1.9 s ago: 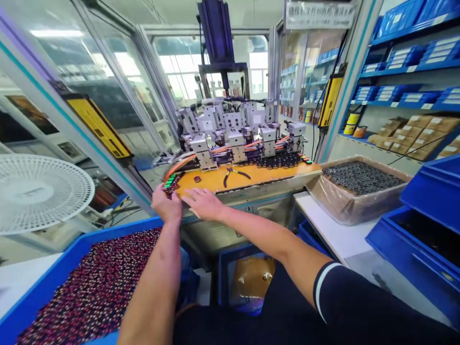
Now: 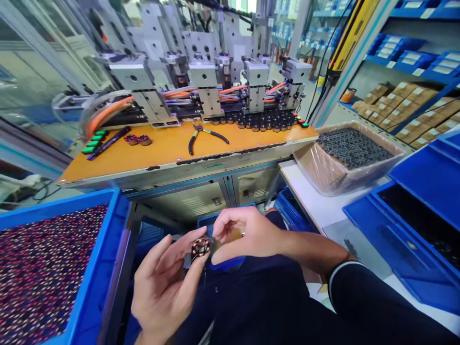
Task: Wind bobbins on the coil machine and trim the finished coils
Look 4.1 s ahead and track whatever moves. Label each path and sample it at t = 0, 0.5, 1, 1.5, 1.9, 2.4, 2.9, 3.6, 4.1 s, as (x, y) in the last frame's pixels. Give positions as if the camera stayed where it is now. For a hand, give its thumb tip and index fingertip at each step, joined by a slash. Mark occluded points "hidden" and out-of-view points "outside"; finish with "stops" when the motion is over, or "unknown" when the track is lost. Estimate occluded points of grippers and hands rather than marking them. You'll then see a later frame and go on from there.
copper-wound coil: (201, 248) (190, 256) (197, 255) (201, 264) (196, 274) (215, 280) (204, 267) (198, 276) (197, 277)
left hand: (204, 258)/(168, 238) (198, 264)/(156, 242) (202, 267)/(196, 245) (202, 271)/(198, 255) (197, 280)/(193, 264) (218, 287)/(215, 266) (203, 273)/(200, 258) (200, 291)/(196, 261) (203, 289)/(198, 265)
right hand: (212, 266)/(215, 238) (194, 263)/(207, 248) (196, 265)/(212, 238) (203, 239)/(215, 237) (205, 264)/(214, 259) (193, 281)/(205, 277) (201, 256)/(209, 258) (205, 262)/(208, 265) (206, 270)/(208, 273)

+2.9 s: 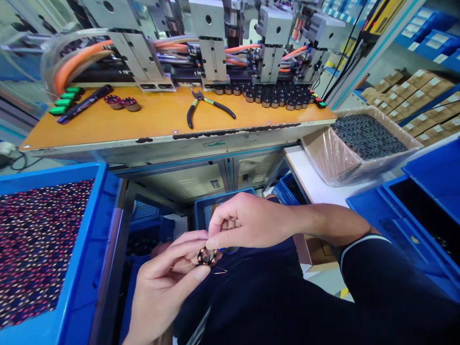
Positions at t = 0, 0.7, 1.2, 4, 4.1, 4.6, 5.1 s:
copper-wound coil: (208, 256) (202, 266) (202, 269) (201, 268) (208, 258) (213, 265) (209, 267)
left hand: (207, 262)/(204, 246) (204, 282)/(199, 250) (209, 282)/(203, 256) unknown
right hand: (205, 246)/(214, 247) (211, 254)/(214, 256) (213, 262)/(215, 265) (225, 280)/(221, 271) (223, 267)/(223, 260) (220, 279)/(221, 263) (214, 274)/(217, 263)

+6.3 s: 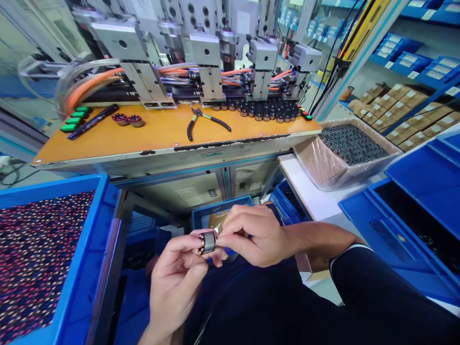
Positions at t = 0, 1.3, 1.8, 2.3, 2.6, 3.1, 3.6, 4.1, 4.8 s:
copper-wound coil: (206, 242) (209, 238) (211, 233) (210, 234) (208, 238) (210, 248) (180, 240) (161, 242) (182, 233)
cutting pliers with green and black handles: (198, 114) (198, 114) (198, 114) (198, 114) (198, 114) (198, 114) (200, 123) (202, 132) (217, 243)
left hand: (206, 255)/(199, 246) (188, 229)/(190, 229) (218, 242)/(202, 221) (213, 244)/(208, 228) (207, 244)/(206, 236) (208, 259)/(210, 246) (183, 256)/(181, 250) (166, 255)/(158, 248) (188, 244)/(183, 239)
right hand: (218, 240)/(223, 245) (202, 260)/(205, 231) (218, 240)/(213, 230) (218, 239)/(219, 240) (226, 230)/(229, 234) (215, 245)/(220, 238) (172, 128)/(192, 106) (223, 150)/(214, 135) (244, 273)/(213, 240)

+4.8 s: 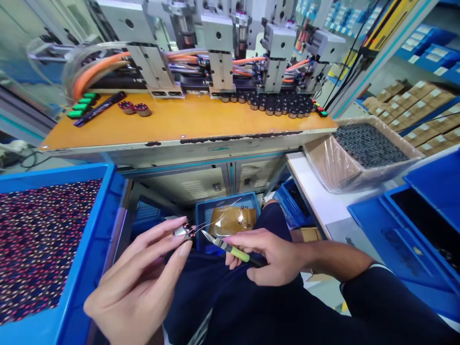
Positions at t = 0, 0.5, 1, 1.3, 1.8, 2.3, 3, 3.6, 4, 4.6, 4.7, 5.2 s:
copper-wound coil: (185, 232) (183, 234) (182, 236) (183, 243) (184, 245) (185, 249) (178, 250) outside (39, 326) hidden hidden hidden
cutting pliers with green and black handles: (221, 244) (216, 245) (215, 241) (223, 239) (216, 254) (212, 254) (218, 229) (214, 107) stops
right hand: (248, 277)/(218, 241) (242, 276)/(211, 248) (241, 269)/(211, 245) (251, 274)/(217, 243) (251, 296)/(216, 271) (247, 296)/(217, 279) (245, 245)/(214, 224) (222, 117)/(224, 104) unknown

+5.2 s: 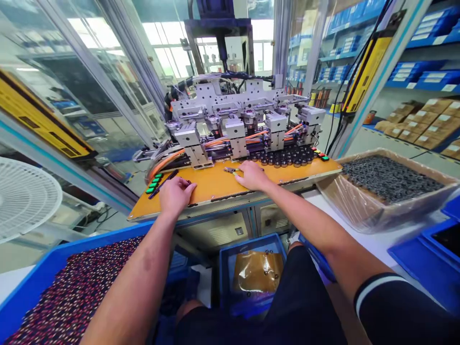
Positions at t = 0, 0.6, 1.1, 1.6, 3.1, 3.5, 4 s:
red-wound coil: (187, 185) (203, 274) (206, 295) (218, 301) (223, 316) (230, 326) (224, 321)
left hand: (195, 183)/(189, 185) (209, 280)/(185, 266) (213, 300)/(183, 284) (224, 309)/(197, 291) (222, 322)/(220, 301) (228, 334)/(227, 306) (223, 329)/(219, 309)
right hand: (236, 176)/(239, 173) (214, 274)/(209, 260) (246, 338)/outside (216, 315)/(231, 297) (239, 306)/(246, 303) (213, 319)/(222, 313) (225, 308)/(229, 313)

